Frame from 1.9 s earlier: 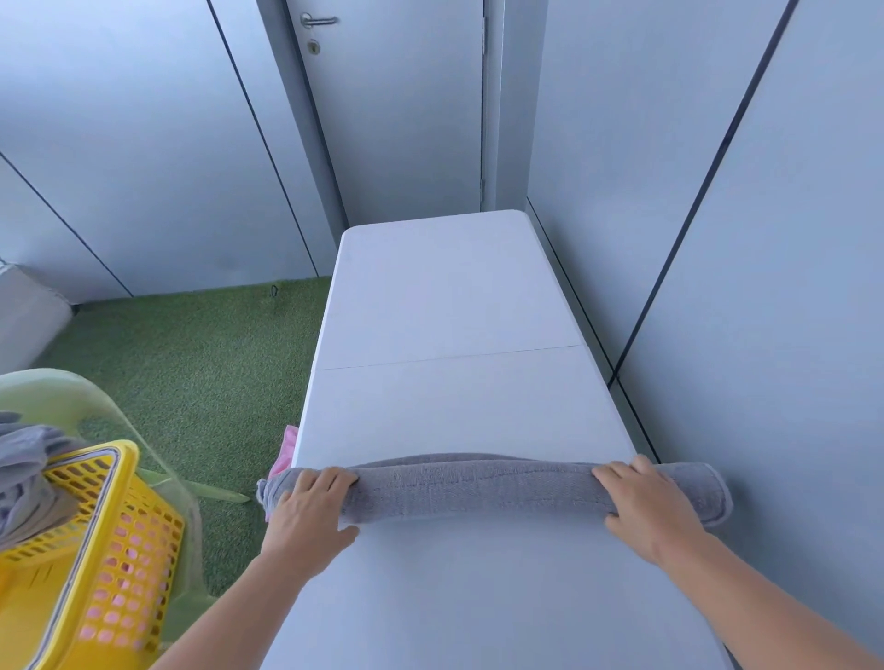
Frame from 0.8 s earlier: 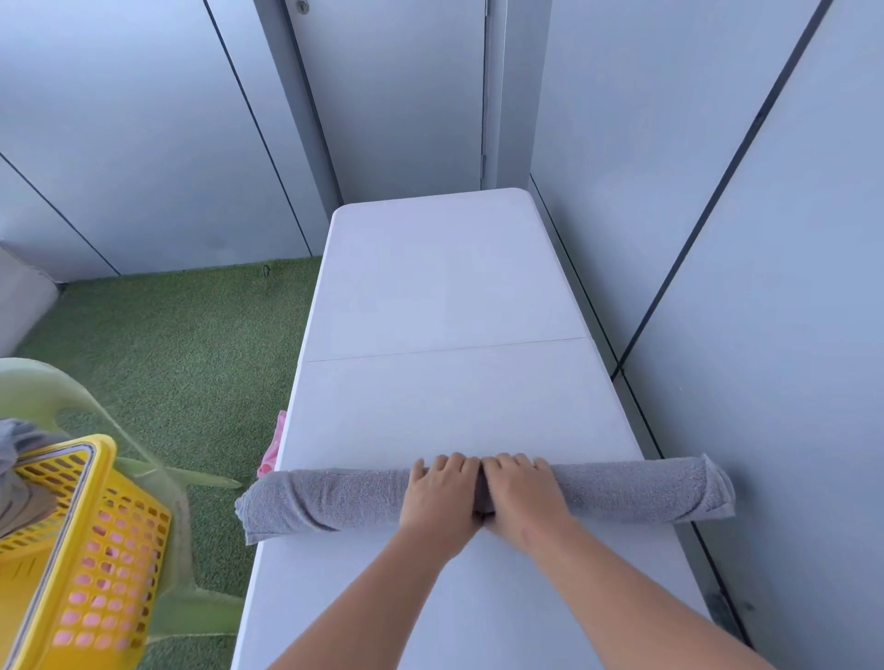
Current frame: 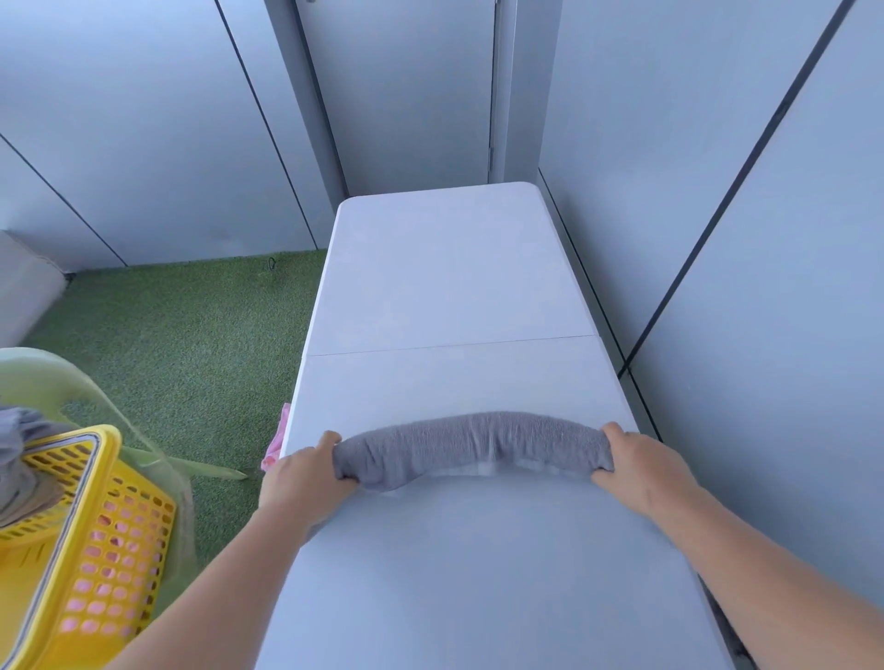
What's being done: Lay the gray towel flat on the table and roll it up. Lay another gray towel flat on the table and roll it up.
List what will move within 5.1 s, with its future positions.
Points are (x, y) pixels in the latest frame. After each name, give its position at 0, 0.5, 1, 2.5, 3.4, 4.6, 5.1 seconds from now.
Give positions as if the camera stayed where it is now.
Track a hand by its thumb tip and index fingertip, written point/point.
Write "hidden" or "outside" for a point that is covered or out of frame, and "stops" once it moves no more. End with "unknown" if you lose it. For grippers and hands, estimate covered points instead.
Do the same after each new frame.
gray towel: (481, 441) (472, 457) (472, 496) (250, 486) outside outside outside
left hand: (351, 478)/(339, 446) (481, 503)/(461, 504) (471, 527)/(474, 530) (176, 591)/(142, 468) outside outside (27, 546)/(42, 533)
right hand: (599, 471)/(613, 448) (484, 488)/(510, 485) (507, 563)/(490, 470) (338, 491)/(282, 399) outside outside outside/(59, 584)

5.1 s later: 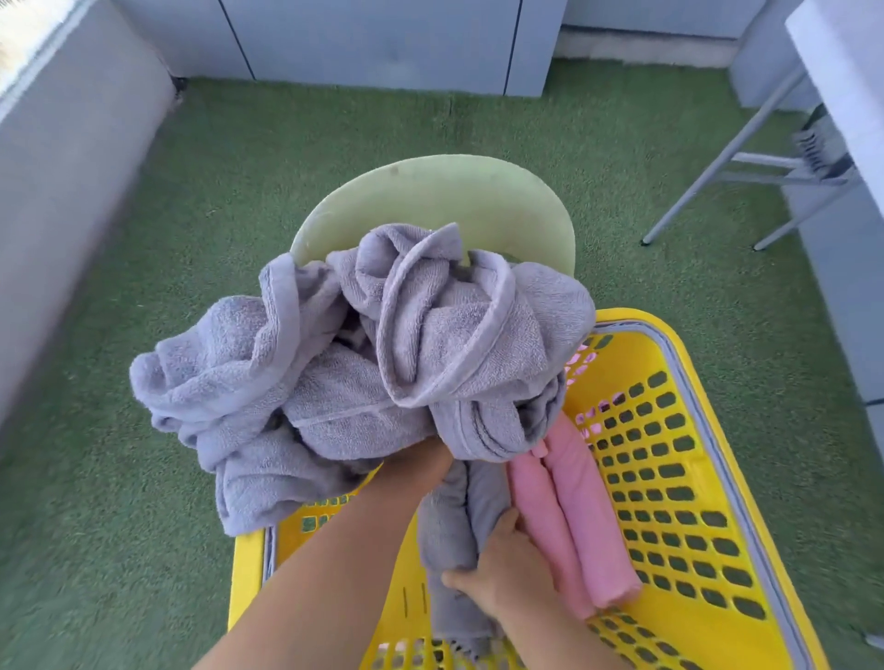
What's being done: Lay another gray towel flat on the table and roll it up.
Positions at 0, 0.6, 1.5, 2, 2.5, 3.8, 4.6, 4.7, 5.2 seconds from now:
gray towel: (460, 532) (461, 535) (468, 478) stops
gray towel: (470, 336) (470, 336) (480, 351) (488, 361) (674, 271) hidden outside outside outside
left hand: (468, 452)/(467, 435) (437, 467)/(438, 454) (458, 260)/(401, 193) (497, 304)/(482, 311) (786, 184)/(727, 204) unknown
right hand: (439, 572)/(518, 504) (453, 551)/(518, 486) (498, 269)/(590, 261) (523, 339)/(529, 312) (770, 253)/(775, 200) unknown

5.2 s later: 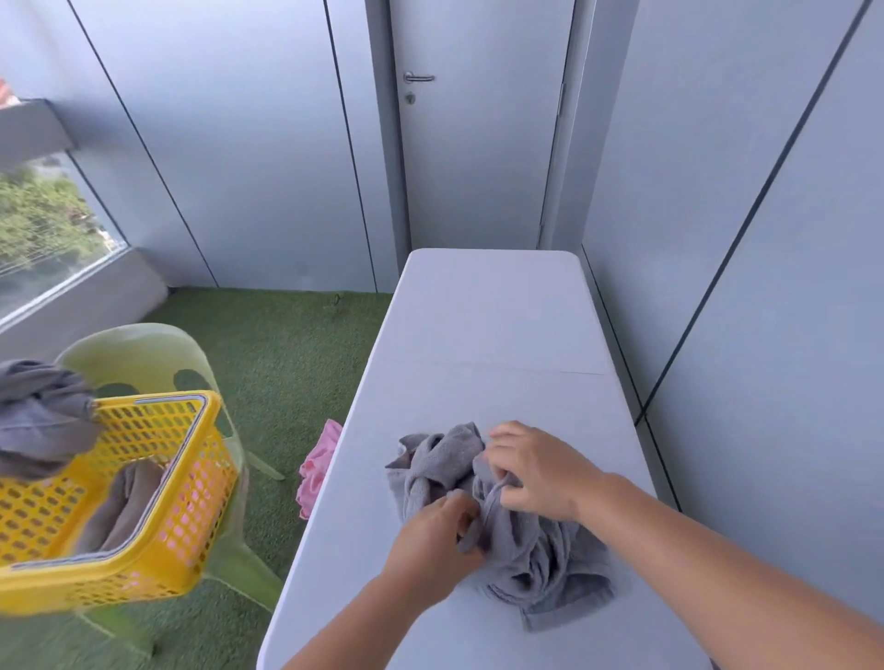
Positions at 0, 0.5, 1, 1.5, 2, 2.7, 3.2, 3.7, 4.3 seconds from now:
gray towel: (497, 532) (516, 512) (513, 498) (490, 524) (516, 193) (505, 236) (484, 353) (482, 416) (489, 450)
left hand: (473, 547)/(469, 528) (406, 410)/(414, 410) (338, 384)/(349, 392) (496, 505)/(496, 506) (456, 192)/(436, 193) (348, 250)/(349, 253) (310, 434)/(315, 427) (251, 629)/(255, 603) outside
right hand: (510, 491)/(513, 485) (649, 483)/(683, 472) (674, 427)/(714, 448) (518, 544)/(518, 531) (604, 179)/(613, 170) (682, 259)/(692, 259) (653, 469)/(667, 467) outside outside

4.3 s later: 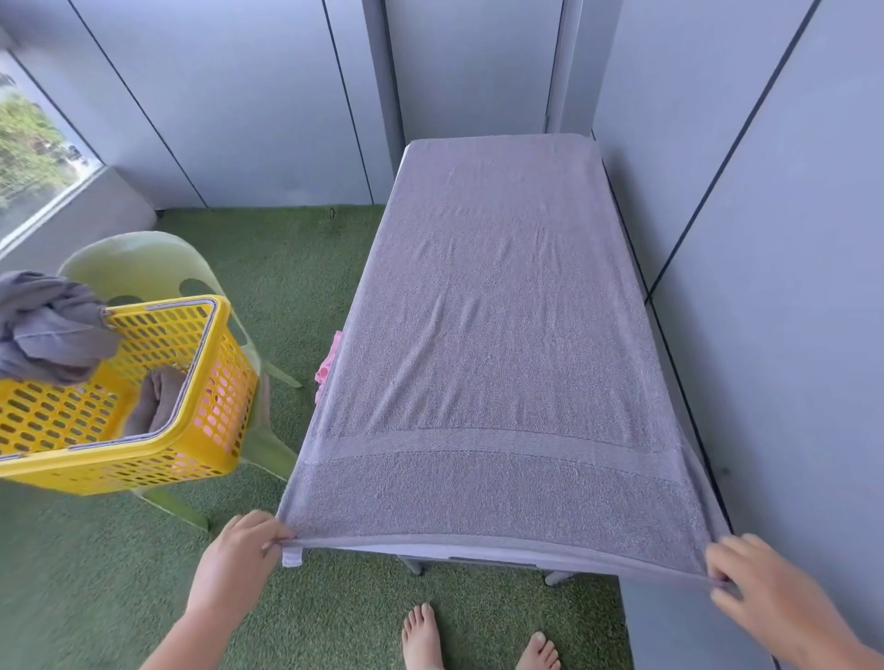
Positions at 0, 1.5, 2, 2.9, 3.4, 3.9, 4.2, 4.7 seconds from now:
gray towel: (497, 332) (496, 308) (496, 308) (496, 308) (496, 308) (496, 308) (497, 289) (519, 290)
left hand: (272, 558)/(289, 548) (468, 481)/(466, 441) (428, 435)/(424, 399) (473, 350)/(474, 323) (417, 334)/(402, 318) (548, 412)/(547, 382) (612, 385)/(613, 360) (708, 473)/(709, 466)
right hand: (736, 630)/(739, 597) (496, 493)/(499, 446) (524, 437)/(536, 395) (484, 364)/(491, 333) (650, 352)/(665, 336) (665, 449)/(671, 418) (679, 464)/(687, 486) (713, 482)/(735, 490)

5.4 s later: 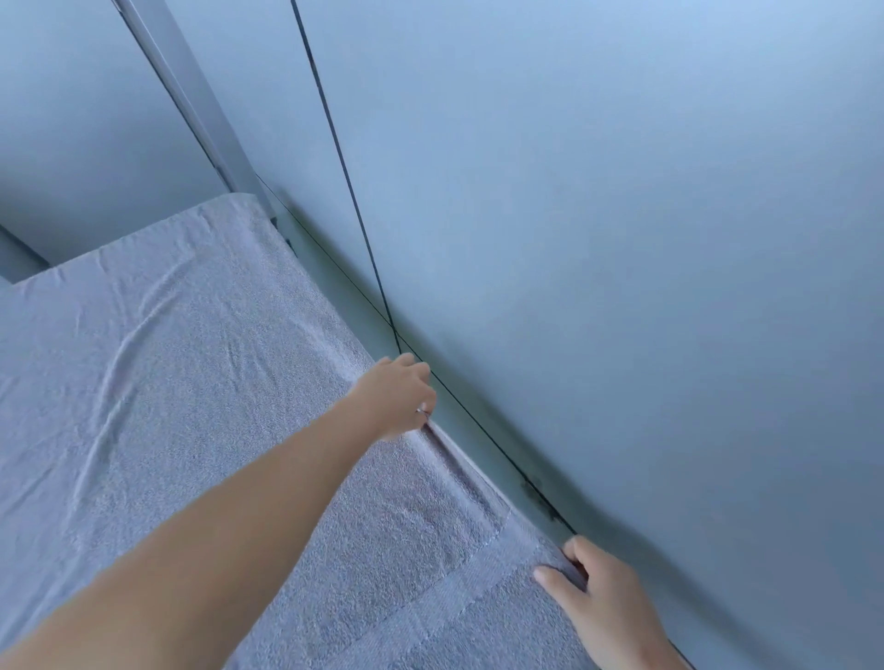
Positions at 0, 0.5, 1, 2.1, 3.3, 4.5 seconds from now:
gray towel: (221, 449) (199, 460) (199, 460) (118, 627) (167, 547) (142, 545)
left hand: (429, 411)/(429, 411) (365, 430)/(368, 393) outside outside outside outside
right hand: (538, 572)/(575, 583) (476, 538)/(485, 491) (381, 492)/(374, 450) outside (514, 531)/(532, 545) (501, 543)/(501, 557)

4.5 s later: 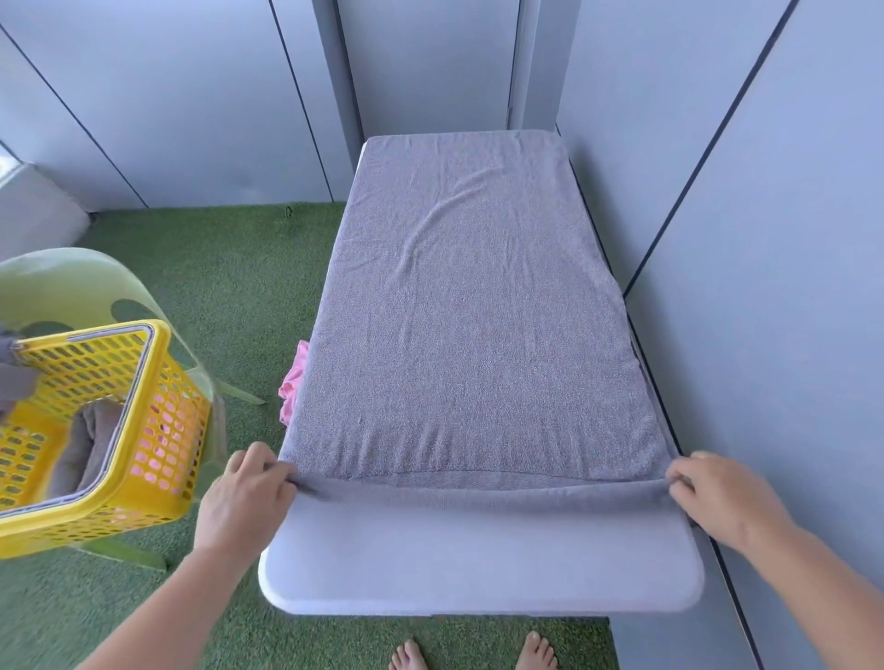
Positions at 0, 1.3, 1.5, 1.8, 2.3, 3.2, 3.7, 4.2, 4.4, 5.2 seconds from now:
gray towel: (472, 318) (475, 318) (471, 315) (472, 314) (473, 309) (472, 307) (471, 301) stops
left hand: (283, 484)/(287, 485) (269, 489)/(271, 503) (271, 484)/(280, 468) (280, 512)/(288, 478) (282, 463)/(285, 471) (299, 468)/(305, 472) (304, 461)/(312, 452) (292, 469)/(315, 438) (308, 465)/(318, 445) (307, 453)/(318, 439)
right hand: (681, 488)/(677, 495) (680, 475)/(702, 491) (678, 472)/(668, 468) (680, 502)/(666, 473) (668, 454)/(673, 471) (659, 446)/(678, 466) (649, 465)/(647, 465) (661, 454)/(642, 440) (654, 472)/(636, 447) (652, 469)/(639, 454)

